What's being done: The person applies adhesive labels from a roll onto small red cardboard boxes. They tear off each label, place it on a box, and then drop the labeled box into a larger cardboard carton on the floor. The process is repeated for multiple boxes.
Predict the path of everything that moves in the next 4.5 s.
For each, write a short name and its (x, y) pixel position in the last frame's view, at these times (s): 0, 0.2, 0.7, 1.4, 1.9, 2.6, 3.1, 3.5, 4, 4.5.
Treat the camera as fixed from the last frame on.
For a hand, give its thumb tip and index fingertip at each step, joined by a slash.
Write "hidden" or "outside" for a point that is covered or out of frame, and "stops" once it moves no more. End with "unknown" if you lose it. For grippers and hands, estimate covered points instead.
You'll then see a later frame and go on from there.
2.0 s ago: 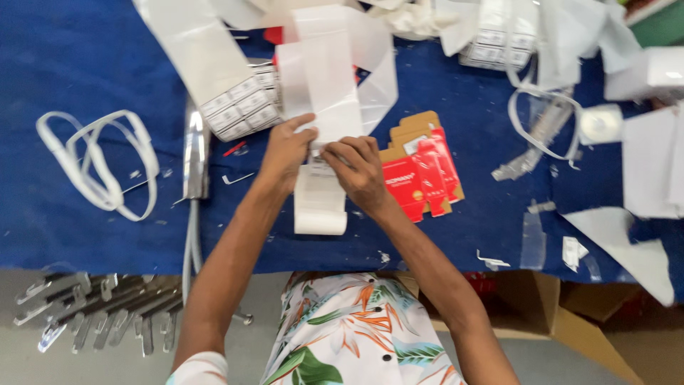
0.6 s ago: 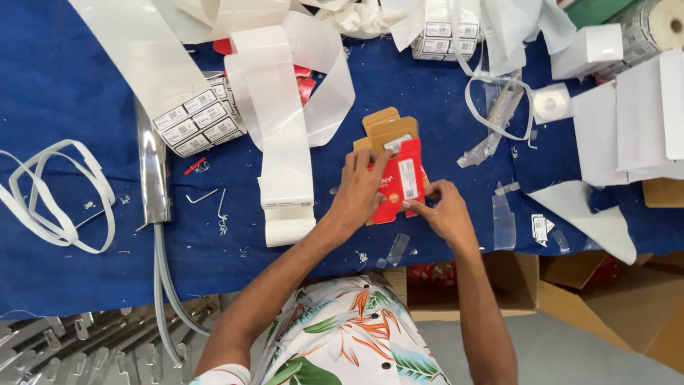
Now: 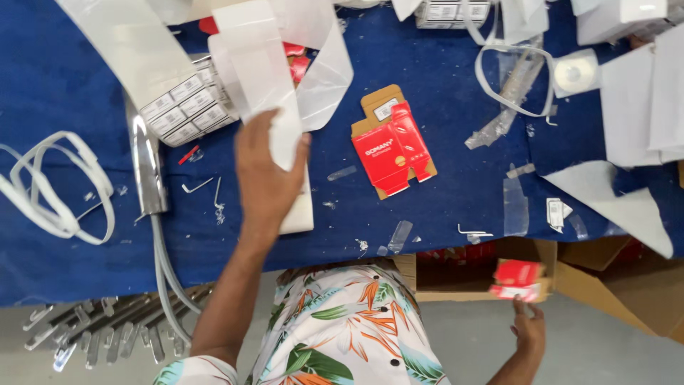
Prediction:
flat red cardboard box: (392, 148) (392, 148) (392, 148) (392, 148) (390, 155) (396, 152) (549, 230) (558, 283) hidden hidden
long white printed label: (292, 188) (292, 188) (307, 171) (394, 209) (418, 145) (425, 138) (574, 237) (556, 299) hidden hidden
left hand: (308, 138)/(278, 114) (275, 151)/(244, 140) (288, 160)/(305, 163) (247, 133)/(242, 126) (397, 193)/(391, 148) (400, 193)/(394, 146) (389, 197)/(384, 168) (325, 138)/(325, 124) (271, 138)/(265, 125) (251, 215)/(241, 206)
right hand: (524, 293)/(535, 296) (536, 265)/(545, 265) (294, 189)/(290, 174) (391, 205)/(398, 207) (408, 133)/(430, 128) (421, 177)/(445, 159) (569, 255)/(561, 250) (561, 310)/(545, 303) (600, 272)/(596, 269) (397, 182)/(399, 162)

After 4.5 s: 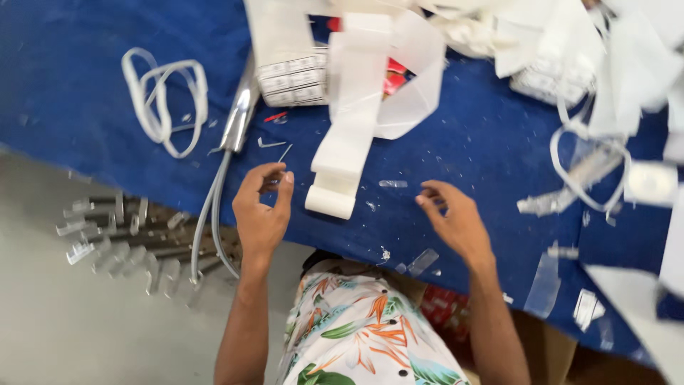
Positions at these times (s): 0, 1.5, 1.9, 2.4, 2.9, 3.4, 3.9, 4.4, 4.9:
white label roll with trailing backing strip: (332, 195) (310, 203) (249, 206) stops
wide roll of QR code labels: (293, 80) (293, 80) (287, 96) (249, 73) (162, 69) stops
flat red cardboard box: hidden hidden hidden hidden hidden hidden (366, 78) (367, 71) (460, 75)
left hand: (288, 174)/(282, 164) (341, 141)/(343, 138) (280, 117)/(260, 108) (272, 82)/(267, 83) (378, 129)/(389, 111) (375, 132)/(369, 104) (363, 123)/(345, 93) (359, 112)/(355, 83) (354, 123)/(365, 95)
right hand: (419, 198)/(425, 183) (376, 157)/(398, 148) (373, 149)/(388, 137) (342, 110)/(353, 97) (393, 91)/(400, 83) (449, 95)/(461, 98) (390, 101)/(410, 69) (380, 103)/(416, 78) (482, 101)/(505, 87)

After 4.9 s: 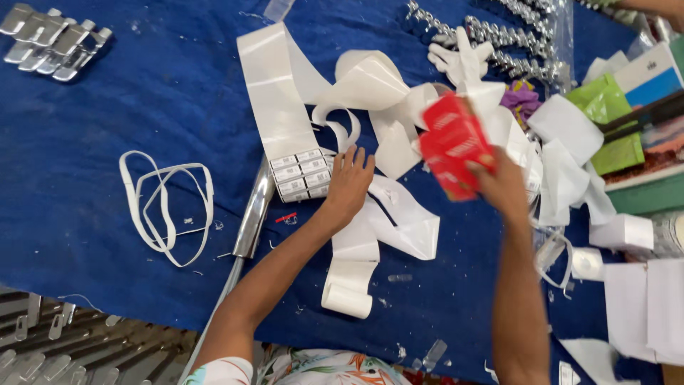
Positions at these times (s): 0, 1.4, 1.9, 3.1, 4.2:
white label roll with trailing backing strip: (348, 291) (348, 291) (348, 291) (330, 255) (331, 248)
flat red cardboard box: (456, 144) (485, 238) (436, 241) (454, 255) (454, 255)
flat red cardboard box: (449, 160) (435, 241) (439, 201) (445, 199) (445, 199)
long white printed label: hidden hidden hidden (343, 215) (474, 241)
left hand: (358, 178)/(370, 155) (419, 228)/(419, 232) (424, 238)/(413, 235) (334, 203)/(334, 206) (328, 186)/(301, 159)
right hand: (468, 164)/(484, 154) (475, 262)/(490, 247) (433, 250)/(463, 244) (352, 211)/(370, 195) (468, 244)/(491, 227)

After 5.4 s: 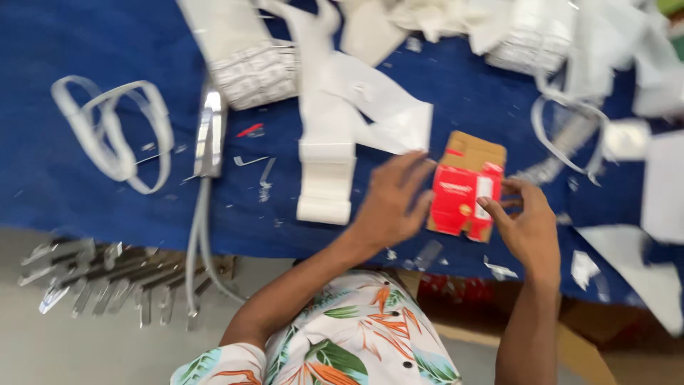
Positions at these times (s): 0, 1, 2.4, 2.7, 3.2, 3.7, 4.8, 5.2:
white label roll with trailing backing strip: (325, 198) (325, 198) (325, 198) (325, 198) (325, 198) (325, 198) (341, 179) (348, 179)
wide roll of QR code labels: (254, 75) (269, 91) (274, 64) stops
flat red cardboard box: (466, 192) (450, 219) (457, 180) (460, 179) (588, 328) hidden hidden hidden
flat red cardboard box: (463, 139) (463, 139) (463, 139) (463, 139) (463, 139) (480, 197) (482, 207) (482, 207)
long white printed label: (484, 197) (463, 232) hidden (475, 189) (593, 350) hidden hidden hidden
small QR code label: hidden (267, 90) (472, 157) (470, 157) (632, 334) hidden hidden hidden
left hand: (425, 193)/(422, 163) (272, 66)/(281, 89) (480, 209)/(481, 179) (473, 172)/(483, 164) (543, 256)/(559, 239) (464, 211)/(452, 172) (344, 91)/(352, 108) (350, 84)/(362, 93)
right hand: (480, 202)/(504, 184) (274, 94)/(268, 82) (458, 163)/(495, 135) (488, 169)/(509, 135) (588, 344)/(592, 333) (511, 225)/(530, 218) (346, 124)/(347, 106) (360, 137)/(364, 132)

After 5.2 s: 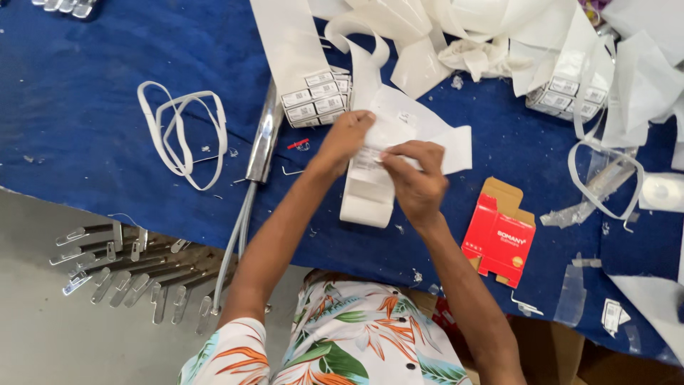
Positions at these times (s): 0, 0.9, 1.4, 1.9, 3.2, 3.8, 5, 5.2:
white label roll with trailing backing strip: (368, 201) (354, 192) stops
wide roll of QR code labels: (315, 99) (315, 99) (315, 99) (316, 96) (324, 97) (297, 83) stops
flat red cardboard box: (498, 235) (484, 230) (485, 226) (480, 232) (480, 232) (480, 232) (494, 231) (545, 292)
long white printed label: (370, 159) (468, 226) (471, 223) (462, 228) (462, 228) (462, 228) (476, 223) (522, 280)
small QR code label: hidden hidden hidden hidden (324, 94) (517, 204) (483, 197) (539, 255)
left hand: (375, 116)/(385, 125) (459, 198)/(471, 187) (468, 200)/(474, 186) (292, 75)/(242, 67) (316, 76)/(308, 53) (469, 213)/(466, 178) (471, 205)/(481, 200) (523, 240)/(533, 232)
right hand: (385, 162)/(389, 158) (467, 219)/(482, 217) (466, 255)/(494, 212) (404, 184)/(416, 156) (325, 96)/(321, 87) (520, 201)/(539, 184) (510, 226)/(526, 214) (543, 314)/(552, 303)

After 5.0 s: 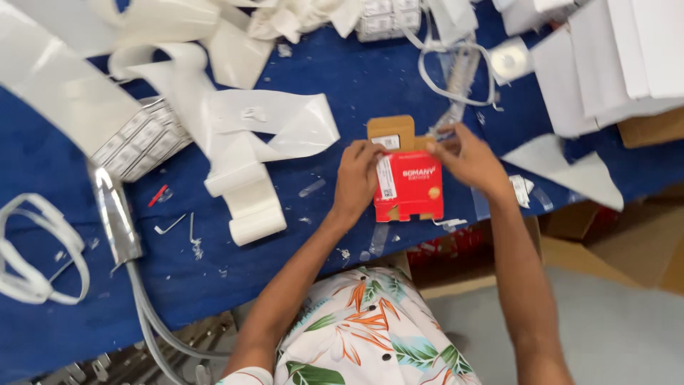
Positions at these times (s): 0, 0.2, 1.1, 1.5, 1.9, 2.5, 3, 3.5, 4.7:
white label roll with trailing backing strip: (254, 214) (254, 214) (254, 214) (254, 214) (258, 213) (301, 197) (301, 197) hidden hidden
flat red cardboard box: (406, 176) (482, 200) hidden hidden hidden hidden hidden hidden hidden
long white printed label: (386, 178) (458, 201) hidden hidden hidden hidden hidden hidden hidden
small QR code label: (386, 142) (465, 165) hidden hidden hidden hidden hidden hidden hidden
left hand: (377, 159)/(383, 149) (433, 171)/(438, 158) (255, 192)/(252, 186) (213, 220)/(186, 212) (232, 218)/(219, 215) (417, 254)/(415, 247) (400, 205)/(392, 209) (491, 296)/(486, 288) (482, 203)/(474, 203)
right hand: (425, 155)/(436, 133) (492, 218)/(496, 201) (392, 264)/(390, 255) (279, 238)/(285, 188) (292, 224)/(299, 189) (453, 340)/(457, 342) outside outside (541, 190)/(532, 193)

